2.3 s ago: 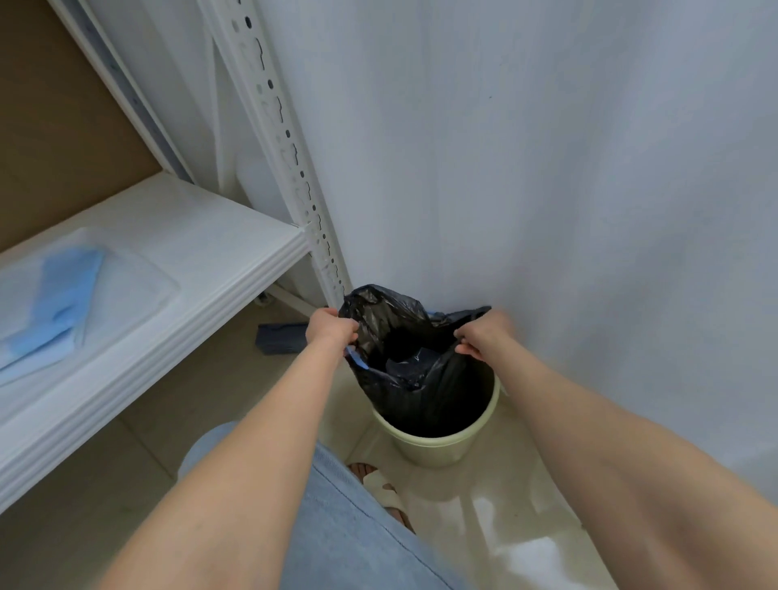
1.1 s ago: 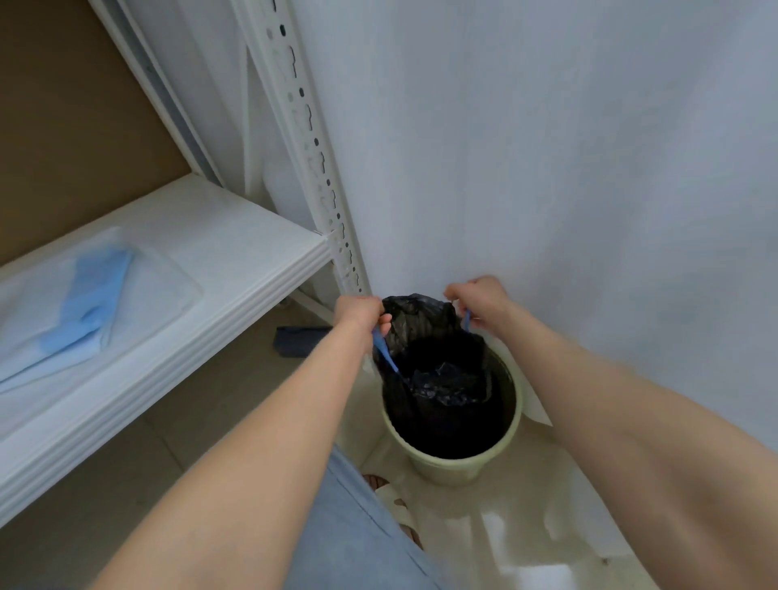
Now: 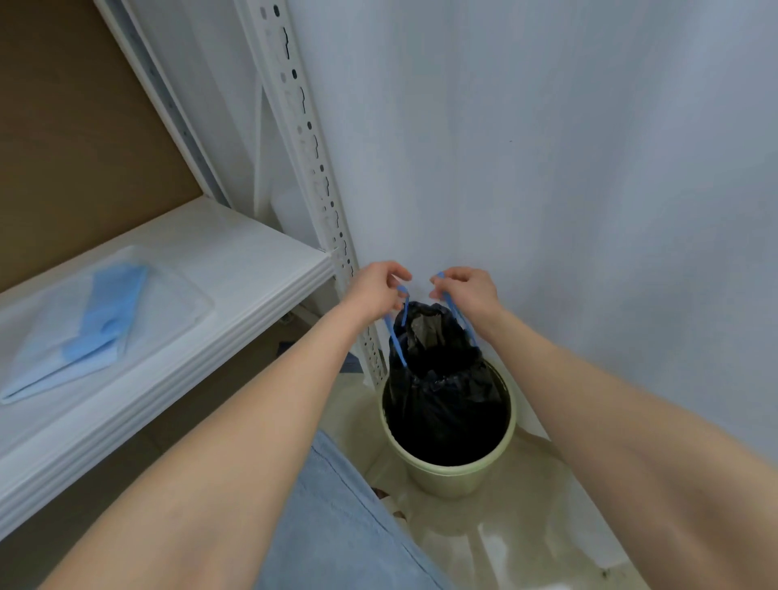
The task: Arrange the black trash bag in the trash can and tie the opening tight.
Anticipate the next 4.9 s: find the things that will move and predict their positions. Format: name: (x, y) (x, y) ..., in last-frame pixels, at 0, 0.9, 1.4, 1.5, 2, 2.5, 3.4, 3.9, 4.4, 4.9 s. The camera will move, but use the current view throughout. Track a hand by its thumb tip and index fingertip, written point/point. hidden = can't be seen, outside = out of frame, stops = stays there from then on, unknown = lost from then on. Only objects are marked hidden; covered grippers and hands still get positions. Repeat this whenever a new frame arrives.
black trash bag with blue drawstrings: (444, 387) (442, 395) (442, 395) (443, 396) (444, 399) (447, 401) (442, 398) (440, 396) (442, 399) (443, 403)
left hand: (384, 292)/(406, 282) (421, 296)/(429, 273) (419, 309)/(419, 311) (425, 313)/(423, 318) (436, 330)/(440, 316) (417, 322)/(426, 314) (388, 327)/(393, 325) (386, 321)/(389, 318) (354, 325)/(356, 323) (348, 337)/(350, 335)
right hand: (437, 283)/(431, 283) (418, 295)/(415, 319) (433, 310)/(428, 315) (432, 318)/(427, 318) (436, 326)/(433, 319) (437, 322)/(437, 315) (450, 325)/(456, 335) (467, 314)/(461, 325) (505, 325)/(494, 322) (515, 327)/(504, 333)

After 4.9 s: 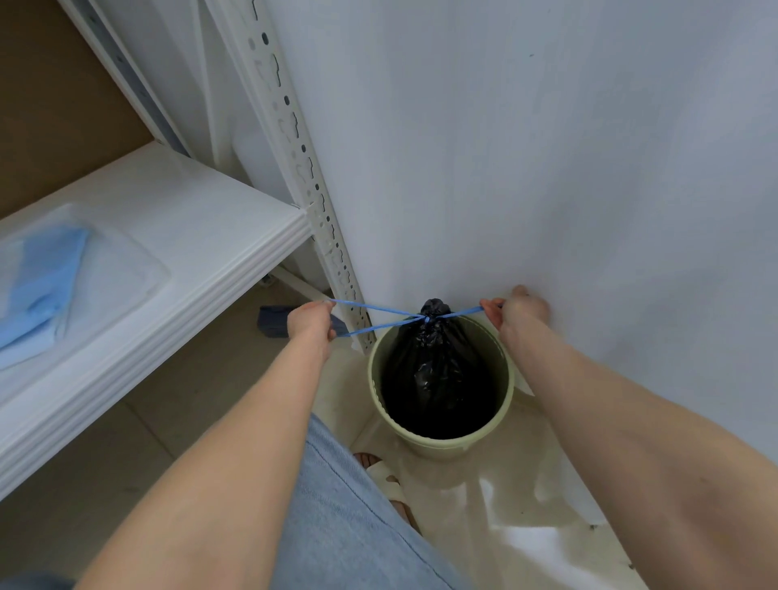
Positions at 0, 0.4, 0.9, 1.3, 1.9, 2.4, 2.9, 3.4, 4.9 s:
left hand: (330, 307)/(333, 304) (419, 345)/(391, 342) (380, 303)/(361, 315) (387, 306)/(402, 301) (370, 312)/(384, 317) (379, 278)/(394, 285) (392, 244)/(412, 256) (407, 323)/(407, 324) (420, 331)/(430, 325)
right hand: (517, 291)/(505, 299) (476, 269)/(467, 281) (449, 328)/(454, 330) (453, 313)/(443, 319) (457, 320)/(449, 328) (432, 300)/(427, 308) (405, 321)/(406, 344) (431, 310)/(425, 318) (431, 333)/(432, 330)

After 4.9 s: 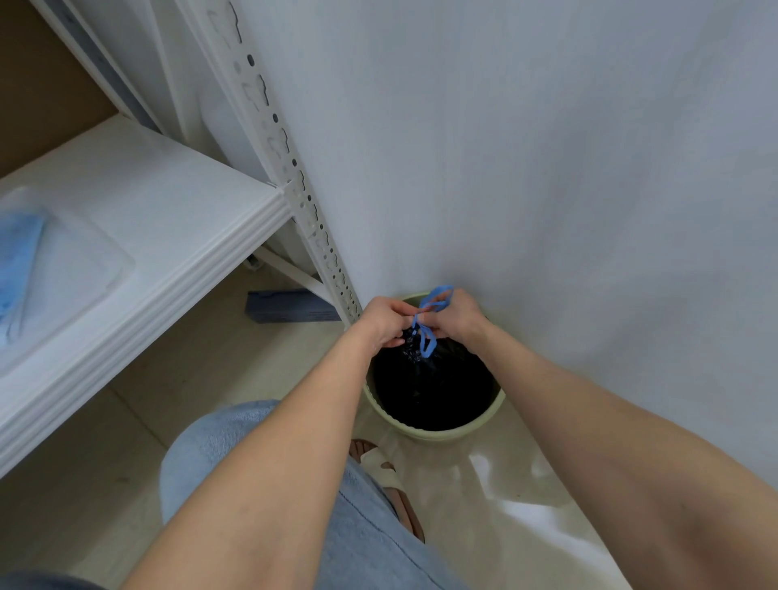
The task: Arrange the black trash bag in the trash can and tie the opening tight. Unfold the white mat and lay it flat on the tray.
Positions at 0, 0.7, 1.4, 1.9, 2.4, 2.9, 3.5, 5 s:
white mat with blue border: (15, 277) (15, 277) (15, 277) (15, 277) (15, 277) (15, 277) (15, 277) (32, 300)
left hand: (412, 318)/(422, 311) (394, 313)/(394, 323) (409, 335)/(410, 330) (400, 347)/(405, 340) (383, 329)/(380, 319) (295, 305)/(302, 296) outside/(15, 276) outside
right hand: (423, 320)/(424, 317) (431, 315)/(429, 318) (455, 320)/(456, 322) (458, 325)/(453, 319) (438, 338)/(447, 344) (382, 286)/(394, 268) (64, 239)/(78, 192) outside

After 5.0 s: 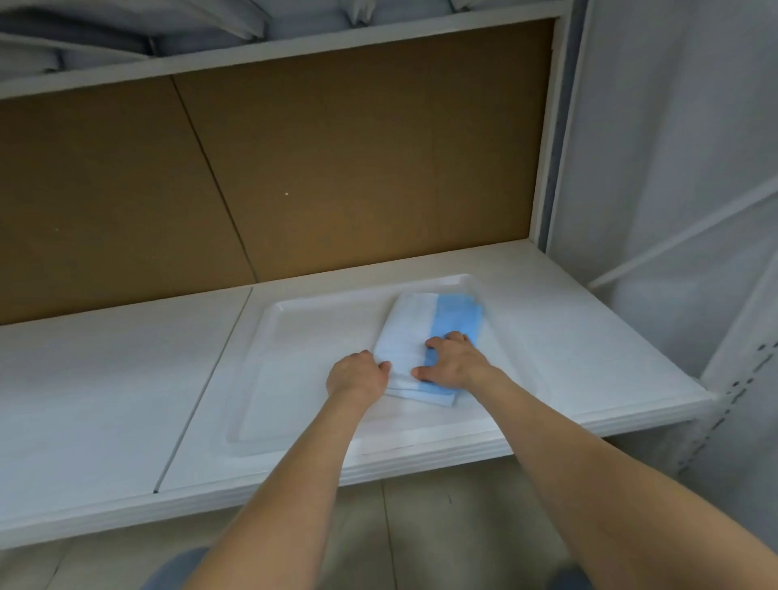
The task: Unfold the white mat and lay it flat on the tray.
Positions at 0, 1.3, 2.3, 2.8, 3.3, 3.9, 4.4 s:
white mat with blue border: (428, 344) (378, 333) (381, 335) (382, 359) (387, 366) (375, 324) (369, 343)
left hand: (383, 357)/(364, 362) (328, 355)/(336, 352) (332, 327)/(321, 333) (316, 343)/(309, 345) (305, 362)/(297, 356) (269, 338)/(269, 334) (304, 389)/(301, 378)
right hand: (411, 367)/(429, 339) (434, 346)/(447, 355) (459, 334)/(446, 331) (433, 341)/(438, 366) (446, 338)/(475, 334) (450, 279)/(451, 272) (410, 341)/(439, 336)

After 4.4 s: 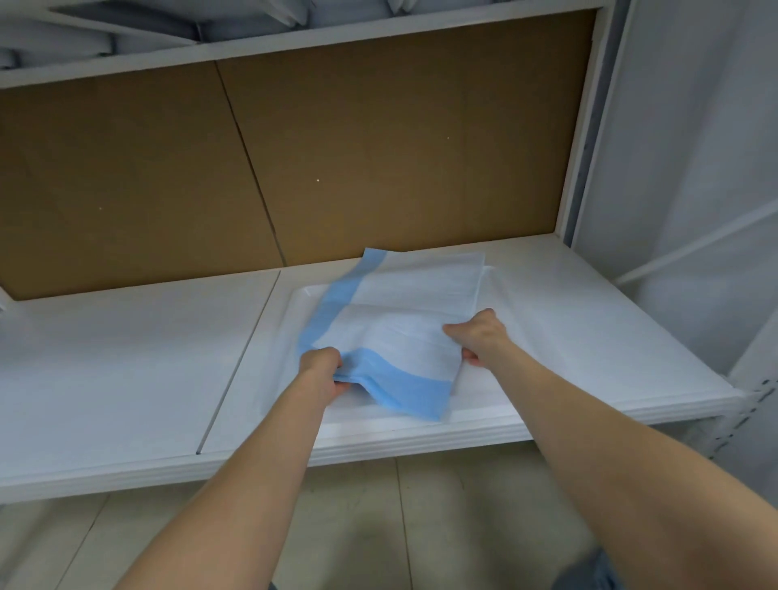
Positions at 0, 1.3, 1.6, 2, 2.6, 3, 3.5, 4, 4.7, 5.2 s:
white mat with blue border: (395, 328) (410, 347) (411, 346) (422, 343) (425, 340) (427, 342) (426, 344) (416, 344) (399, 337) (371, 343)
left hand: (336, 368)/(332, 358) (336, 360)/(323, 361) (335, 341)/(334, 336) (370, 338)/(372, 336) (384, 337)/(379, 348) (370, 315)/(340, 311) (357, 340)/(364, 337) (360, 340)/(359, 343) (328, 320)/(320, 290) (269, 349)/(248, 334)
right hand: (439, 327)/(467, 324) (440, 336)/(436, 328) (442, 345)/(436, 340) (408, 329)/(413, 340) (386, 340)/(382, 345) (391, 334)/(391, 339) (398, 339)/(397, 338) (432, 323)/(412, 314) (457, 315)/(450, 298) (490, 307)/(490, 299)

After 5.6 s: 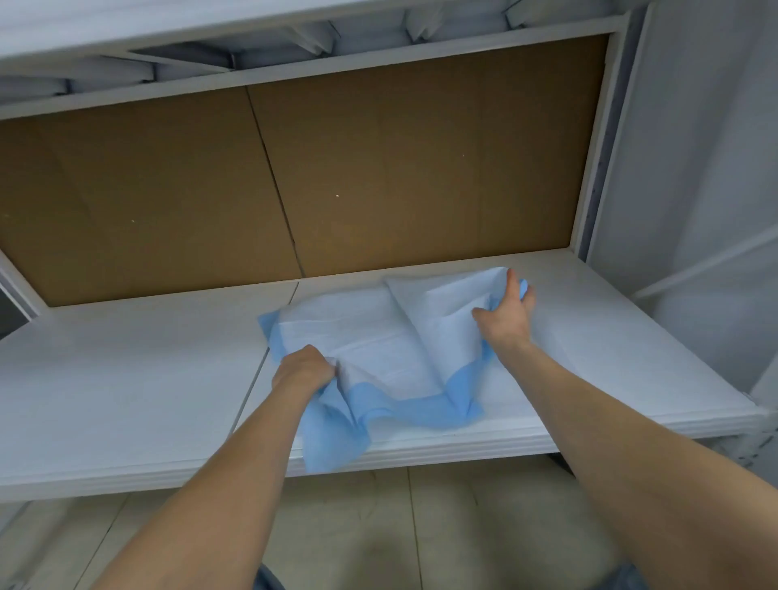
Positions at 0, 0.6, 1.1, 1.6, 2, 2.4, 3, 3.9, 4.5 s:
white mat with blue border: (391, 355) (395, 349) (427, 383) (423, 378) (418, 376) (423, 380) stops
left hand: (332, 370)/(316, 372) (393, 391)/(379, 380) (452, 419)/(458, 399) (347, 364)/(344, 345) (329, 368)/(332, 364) (334, 378)/(336, 390) (326, 364)/(312, 349) (332, 330)/(324, 320) (331, 342)/(333, 320)
right hand: (481, 309)/(512, 272) (488, 314)/(512, 271) (525, 306)/(535, 297) (487, 359)/(496, 348) (492, 356)/(496, 347) (491, 353)/(490, 342) (497, 323)/(516, 306) (480, 306)/(492, 318) (459, 316)/(486, 318)

